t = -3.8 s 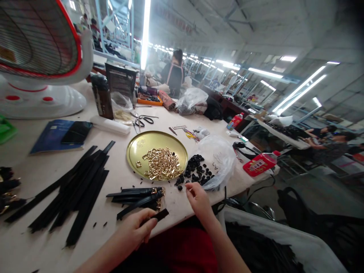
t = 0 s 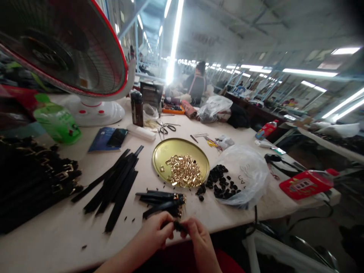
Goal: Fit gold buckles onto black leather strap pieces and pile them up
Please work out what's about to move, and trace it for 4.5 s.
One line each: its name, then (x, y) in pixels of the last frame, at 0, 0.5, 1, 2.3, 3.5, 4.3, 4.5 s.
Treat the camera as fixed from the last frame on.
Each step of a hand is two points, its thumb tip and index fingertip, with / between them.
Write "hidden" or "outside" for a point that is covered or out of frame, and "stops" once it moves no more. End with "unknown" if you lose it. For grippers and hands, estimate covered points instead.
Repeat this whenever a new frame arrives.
black leather strap with gold buckle: (174, 225) (176, 229) (177, 232) (175, 240) (157, 209) hidden hidden
black leather strap: hidden hidden hidden hidden (123, 168) (164, 214) (161, 237)
left hand: (174, 227)/(174, 234) (194, 189)/(192, 194) (179, 235)/(180, 225) (172, 250)/(175, 255) (131, 171)/(128, 172) (160, 218)/(160, 211) (167, 227)/(174, 230)
right hand: (190, 225)/(181, 235) (188, 184)/(186, 183) (185, 223)/(187, 220) (175, 237)/(179, 237) (164, 209)/(169, 193) (193, 219)/(190, 217) (197, 225)/(195, 221)

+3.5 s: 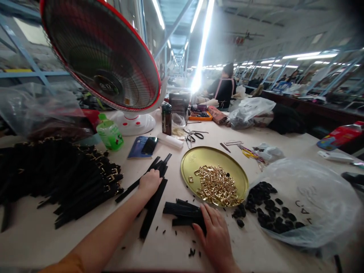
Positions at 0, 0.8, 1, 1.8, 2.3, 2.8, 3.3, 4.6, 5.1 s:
black leather strap: (155, 173) (198, 232) (196, 261) (202, 257) (212, 244) (213, 266) (210, 250) (210, 249) (210, 244)
small black keeper loop: hidden hidden (247, 228) (238, 229) (227, 244) (225, 270) (236, 228) hidden hidden
left hand: (162, 177)/(159, 177) (194, 238)/(193, 228) (203, 252)/(211, 257) (216, 250)/(224, 250) (221, 246)/(217, 259) (217, 268)/outside (214, 251)/(211, 265) (215, 251)/(209, 263) unknown
right hand: (195, 224)/(201, 206) (235, 250)/(229, 244) (240, 259)/(237, 252) (239, 230)/(243, 236) (233, 245)/(228, 237) (229, 271)/(225, 263) (236, 233)/(232, 226) (279, 200)/(280, 200) (272, 193)/(269, 195)

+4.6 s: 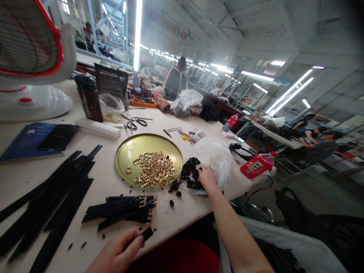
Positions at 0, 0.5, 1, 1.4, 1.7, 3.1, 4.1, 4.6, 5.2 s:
black leather strap: (140, 238) (141, 233) (141, 229) (146, 241) (143, 247) (138, 254) (141, 242) (139, 240) (131, 226)
small black keeper loop: hidden hidden hidden hidden hidden (193, 176) (150, 236) hidden hidden
right hand: (200, 171)/(201, 170) (196, 167)/(195, 169) (194, 162)/(194, 161) (168, 241)/(167, 222) (197, 205)/(193, 194) (195, 177)/(195, 175) (153, 239)/(154, 230) (157, 225)/(156, 220) (161, 178)/(160, 176)

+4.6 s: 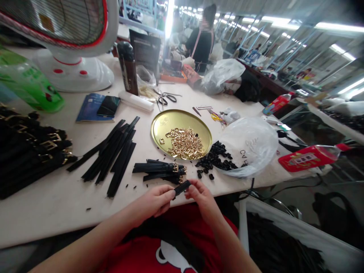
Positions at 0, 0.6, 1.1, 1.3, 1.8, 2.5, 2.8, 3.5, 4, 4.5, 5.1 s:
black leather strap: (175, 192) (169, 181) (160, 181) (156, 175) (163, 187) (177, 196) (177, 197) (176, 197) (172, 193) (178, 209) (180, 204)
gold buckle: hidden (189, 151) (192, 145) (186, 157) (174, 190) (182, 206) (181, 205) (181, 209) (182, 203) (186, 206) (177, 206)
left hand: (177, 192)/(179, 196) (172, 180)/(170, 188) (163, 180)/(162, 187) (165, 175)/(164, 179) (172, 188)/(168, 195) (182, 202)/(177, 209) (181, 200)/(178, 209) (181, 202)/(179, 208) (176, 197)/(173, 201) (182, 212)/(182, 219) (181, 209)/(176, 220)
right hand: (190, 185)/(188, 182) (189, 151)/(189, 150) (192, 147)/(192, 149) (187, 153)/(189, 156) (178, 187)/(178, 192) (186, 202)/(186, 208) (183, 204)/(183, 211) (185, 200)/(184, 207) (188, 201)/(185, 201) (190, 202)/(192, 198) (182, 206)/(180, 209)

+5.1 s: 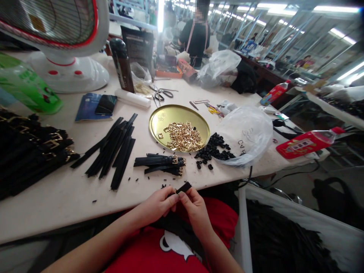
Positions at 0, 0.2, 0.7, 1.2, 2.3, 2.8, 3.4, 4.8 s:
black leather strap: (180, 191) (181, 188) (181, 190) (179, 191) (187, 198) stops
gold buckle: (177, 193) (179, 191) (177, 194) (175, 199) (182, 202) stops
left hand: (181, 196)/(176, 206) (181, 195)/(178, 203) (178, 191)/(175, 203) (175, 192)/(172, 203) (181, 202)/(176, 209) (180, 204)/(177, 211) (183, 202)/(178, 212) (184, 204)/(180, 214)
right hand: (181, 193)/(180, 196) (183, 189)/(182, 194) (182, 191)/(181, 195) (173, 205)/(178, 199) (187, 199)/(186, 203) (185, 202)/(183, 202) (187, 201)/(188, 206) (185, 202)/(185, 204)

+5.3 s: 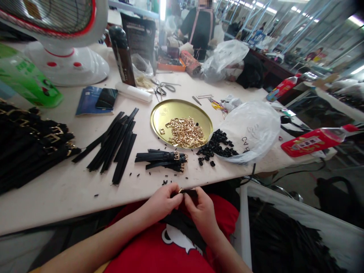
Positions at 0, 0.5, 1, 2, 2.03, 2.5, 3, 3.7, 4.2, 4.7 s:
black leather strap: (187, 193) (186, 201) (181, 183) (181, 176) (181, 177) (177, 182) (178, 180) (177, 179) (174, 178) (176, 177)
small black keeper loop: hidden (217, 166) (212, 159) (194, 174) (193, 175) (202, 169) hidden hidden hidden hidden
small black keeper loop: hidden hidden hidden (202, 162) (202, 162) (202, 162) (200, 159) (189, 181) (182, 179) (184, 172)
left hand: (183, 197)/(180, 201) (185, 203)/(184, 199) (184, 185)/(182, 192) (185, 178)/(184, 185) (185, 179)/(184, 185) (180, 183)/(177, 190) (182, 181)/(178, 188) (181, 182)/(182, 186) (176, 180)/(180, 181) (180, 178)/(183, 184)
right hand: (186, 195)/(187, 198) (191, 206)/(186, 204) (213, 161)/(212, 161) (198, 173)/(193, 166) (198, 174)/(192, 167) (202, 172)/(199, 166) (200, 163)/(199, 161) (193, 174)/(191, 179) (185, 179)/(184, 179) (186, 178)/(187, 177)

